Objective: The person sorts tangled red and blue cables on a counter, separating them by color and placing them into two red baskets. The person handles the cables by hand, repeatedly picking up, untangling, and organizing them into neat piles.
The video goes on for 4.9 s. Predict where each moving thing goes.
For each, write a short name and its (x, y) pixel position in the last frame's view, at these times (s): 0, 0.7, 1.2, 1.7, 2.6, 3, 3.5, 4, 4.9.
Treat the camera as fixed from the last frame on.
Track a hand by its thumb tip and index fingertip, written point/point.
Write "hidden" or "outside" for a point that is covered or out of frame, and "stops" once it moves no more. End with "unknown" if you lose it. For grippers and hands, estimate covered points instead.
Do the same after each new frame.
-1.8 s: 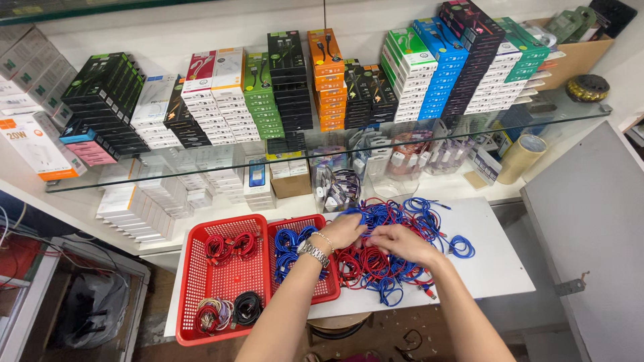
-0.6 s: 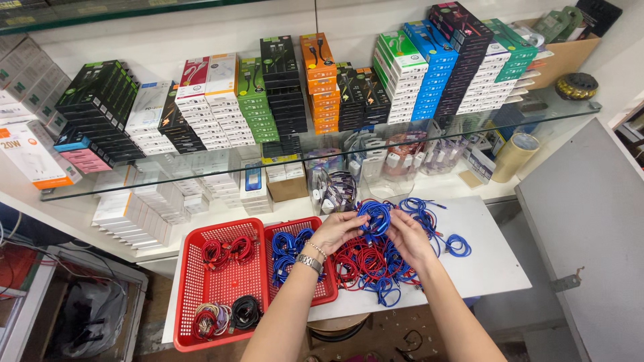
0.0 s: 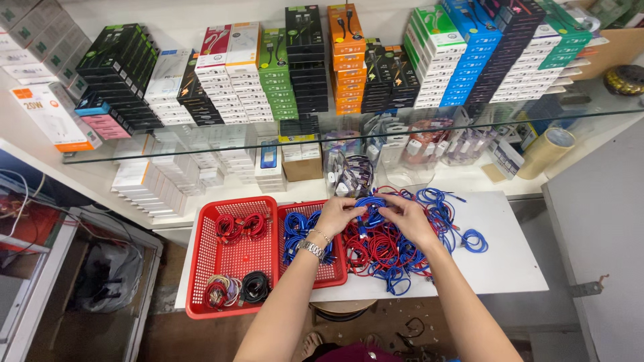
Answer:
blue braided cable: (370, 210) (306, 229) (307, 249) (308, 240) (300, 242) stops
red braided cable: hidden hidden hidden hidden (419, 197) (441, 188) (393, 202) (421, 194) (377, 206)
left hand: (364, 210)/(364, 208) (299, 231)/(298, 226) (293, 242)/(294, 234) (335, 220)/(331, 215) (400, 213)/(405, 221) (379, 210)/(380, 215) (391, 201)/(389, 205) (384, 209)/(376, 220) (381, 201)/(381, 206)
right hand: (379, 211)/(377, 196) (315, 228)/(312, 229) (315, 242)/(318, 237) (347, 213)/(346, 211) (435, 171)/(427, 172) (473, 167)/(473, 163) (406, 201)/(397, 209) (489, 179)/(479, 178) (371, 217)/(369, 216)

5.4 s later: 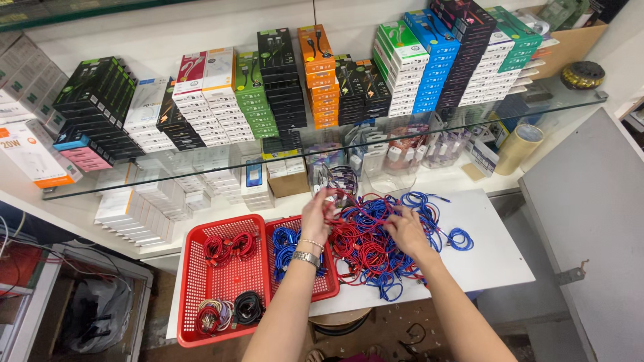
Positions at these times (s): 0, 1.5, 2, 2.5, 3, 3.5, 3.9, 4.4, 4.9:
red braided cable: (357, 206) (419, 207) (366, 204) (356, 200) (345, 187) (330, 203) (345, 213) (355, 207) (359, 222)
left hand: (323, 189)/(334, 193) (343, 196)/(354, 201) (348, 204)/(355, 213) (325, 186)/(340, 189) (326, 188)/(338, 197) (303, 171)/(314, 174) (340, 204)/(342, 213) (345, 191)/(355, 202) (357, 223)/(347, 232)
right hand: (385, 224)/(386, 220) (501, 207)/(529, 207) (378, 207)/(375, 205) (373, 211)/(373, 193) (380, 189)/(375, 201) (348, 238)/(347, 236) (366, 220)/(362, 222) (382, 211)/(377, 211) (377, 222)/(376, 218)

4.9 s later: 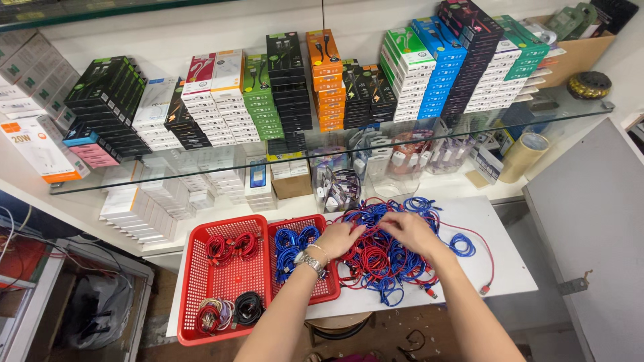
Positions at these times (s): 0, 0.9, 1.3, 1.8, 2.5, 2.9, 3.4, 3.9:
red braided cable: (364, 226) (371, 223) (363, 198) (357, 231) (343, 209) (362, 233) (351, 202) (364, 217)
left hand: (362, 228)/(352, 237) (371, 230)/(357, 229) (353, 186)/(363, 195) (362, 222)/(356, 241) (354, 211)/(351, 212) (362, 220)/(359, 234) (358, 196)/(360, 204) (384, 224)/(375, 226)
right hand: (383, 226)/(382, 223) (394, 215)/(394, 214) (379, 215)/(373, 213) (385, 219)/(383, 219) (359, 237)/(357, 234) (385, 212)/(382, 211) (357, 238)/(356, 233) (375, 230)/(375, 202)

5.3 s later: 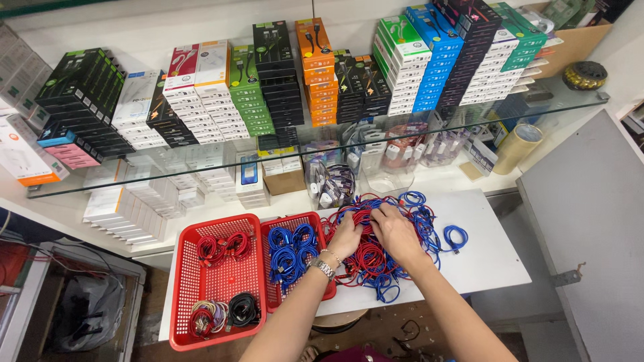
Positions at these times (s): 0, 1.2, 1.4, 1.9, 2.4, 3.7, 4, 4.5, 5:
red braided cable: (363, 219) (319, 231) (288, 235) (234, 245) (236, 244) (241, 240) stops
red braided cable: hidden hidden hidden hidden hidden (398, 204) (395, 206) (401, 208) (423, 163)
left hand: (360, 225)/(354, 214) (315, 237)/(308, 222) (284, 244)/(276, 231) (231, 253)/(225, 248) (236, 249)/(225, 242) (380, 229)/(384, 228) (417, 242)/(417, 244) (394, 201)/(400, 199) (408, 220)/(408, 225)
right hand: (372, 223)/(373, 217) (335, 226)/(332, 221) (303, 229)/(301, 220) (248, 235)/(244, 231) (250, 242)/(250, 230) (408, 214)/(402, 210) (410, 209)/(399, 204) (424, 224)/(422, 236) (454, 177)/(437, 189)

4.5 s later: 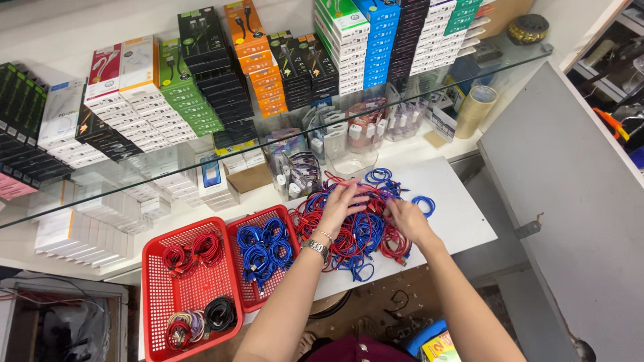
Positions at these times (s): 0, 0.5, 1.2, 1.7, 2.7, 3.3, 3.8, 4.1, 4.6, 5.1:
red braided cable: (364, 191) (378, 143) (376, 171) (388, 182) (345, 205) (351, 192) (351, 181) (330, 175) (324, 209) (321, 195)
left hand: (354, 186)/(361, 182) (373, 202)/(374, 206) (367, 211)/(370, 217) (284, 180)/(295, 184) (337, 201)/(340, 212) (335, 203)/(331, 217) (334, 207)/(333, 220) (303, 172)/(311, 182) (320, 202)/(323, 216) (320, 181)/(331, 184)
right hand: (388, 203)/(388, 215) (407, 154)/(393, 168) (387, 177)/(372, 183) (457, 172)/(445, 176) (355, 206)/(351, 210) (368, 187)/(366, 193) (385, 168)/(381, 173) (377, 182)/(372, 185) (349, 199)/(343, 206) (328, 236)/(321, 248)

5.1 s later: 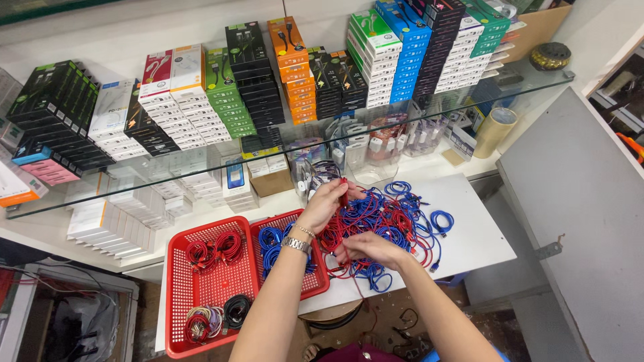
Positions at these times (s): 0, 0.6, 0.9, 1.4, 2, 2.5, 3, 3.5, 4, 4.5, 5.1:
red braided cable: (343, 199) (357, 206) (336, 207) (352, 201) (355, 214) (336, 192) (347, 206) (341, 200) (360, 204) (357, 208) (353, 211)
left hand: (344, 185)/(354, 188) (352, 199)/(359, 210) (337, 191)/(341, 201) (346, 191)/(358, 200) (355, 207)/(355, 227) (338, 185)/(343, 190) (343, 195)/(343, 210) (347, 196)/(341, 200) (355, 200)/(359, 199) (353, 208)/(346, 207) (350, 209)/(352, 205)
right hand: (348, 239)/(340, 250) (371, 205)/(365, 206) (348, 230)/(345, 242) (376, 209)/(371, 212) (384, 194)/(377, 200) (344, 231)/(337, 240) (377, 196)/(372, 200) (346, 220)/(346, 219) (365, 198)/(361, 191) (370, 202)/(373, 197) (370, 204)/(359, 202)

